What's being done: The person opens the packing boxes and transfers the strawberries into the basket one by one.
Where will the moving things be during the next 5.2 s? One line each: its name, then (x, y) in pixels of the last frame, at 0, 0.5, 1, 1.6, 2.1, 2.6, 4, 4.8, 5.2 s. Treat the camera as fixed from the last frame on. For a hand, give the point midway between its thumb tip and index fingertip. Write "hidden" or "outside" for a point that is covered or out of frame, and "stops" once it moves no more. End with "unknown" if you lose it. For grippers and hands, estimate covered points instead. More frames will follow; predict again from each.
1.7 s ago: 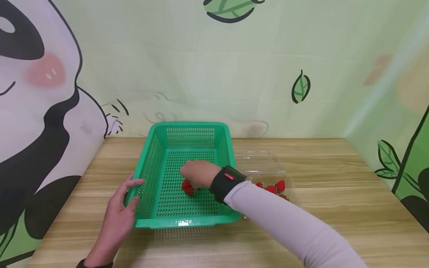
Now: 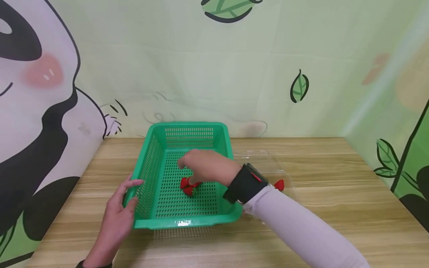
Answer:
right hand: (186, 173) (196, 168) (213, 166) (232, 171) (240, 180) (246, 192) (249, 198) stops

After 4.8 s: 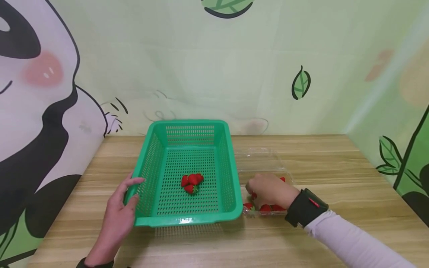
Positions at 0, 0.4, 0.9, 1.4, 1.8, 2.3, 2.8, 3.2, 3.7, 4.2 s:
red strawberry: (254, 197) (254, 195) (253, 192) (254, 186) (254, 186) (253, 182) (251, 177) (248, 175) (244, 173) (237, 172)
right hand: (249, 194) (249, 194) (246, 191) (246, 186) (246, 185) (244, 180) (241, 176) (240, 174) (236, 173) (230, 172)

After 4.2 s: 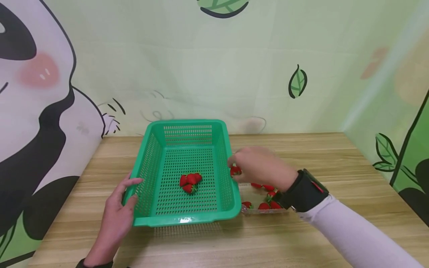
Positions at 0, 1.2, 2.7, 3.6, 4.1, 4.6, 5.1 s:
red strawberry: (235, 171) (214, 176) hidden hidden hidden hidden hidden
right hand: (228, 171) (215, 176) (197, 184) (197, 182) (198, 182) (193, 181) (191, 181)

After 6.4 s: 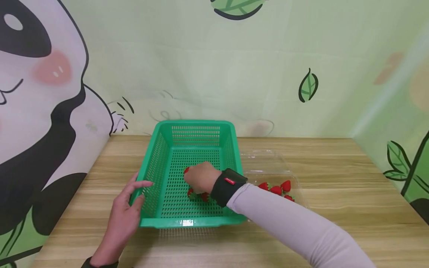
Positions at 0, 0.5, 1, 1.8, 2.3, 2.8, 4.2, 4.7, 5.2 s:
right hand: (197, 182) (196, 180) (196, 183) (212, 178) (228, 176) (241, 175) (246, 199) (249, 203) (250, 202)

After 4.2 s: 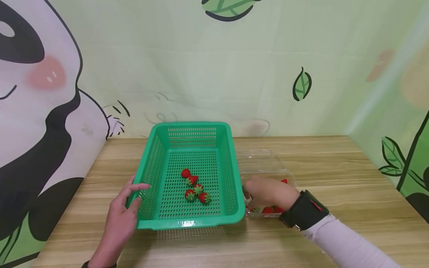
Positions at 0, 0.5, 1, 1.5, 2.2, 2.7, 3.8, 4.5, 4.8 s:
red strawberry: (251, 208) (248, 205) (248, 204) (248, 203) (248, 203) (248, 204) (249, 199) (250, 194) (250, 191)
right hand: (243, 198) (246, 202) (247, 202) (246, 203) (248, 202) (248, 201) (250, 196) (248, 191) unknown

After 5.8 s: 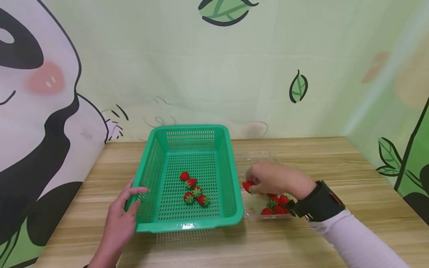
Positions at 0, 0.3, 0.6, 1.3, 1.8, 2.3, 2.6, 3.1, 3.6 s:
red strawberry: (247, 186) (246, 185) (244, 184) (239, 183) (234, 182) (227, 182) (222, 182) (218, 183) (211, 185)
right hand: (245, 185) (244, 185) (242, 184) (238, 182) (233, 181) (226, 181) (223, 182) (218, 182) (215, 184)

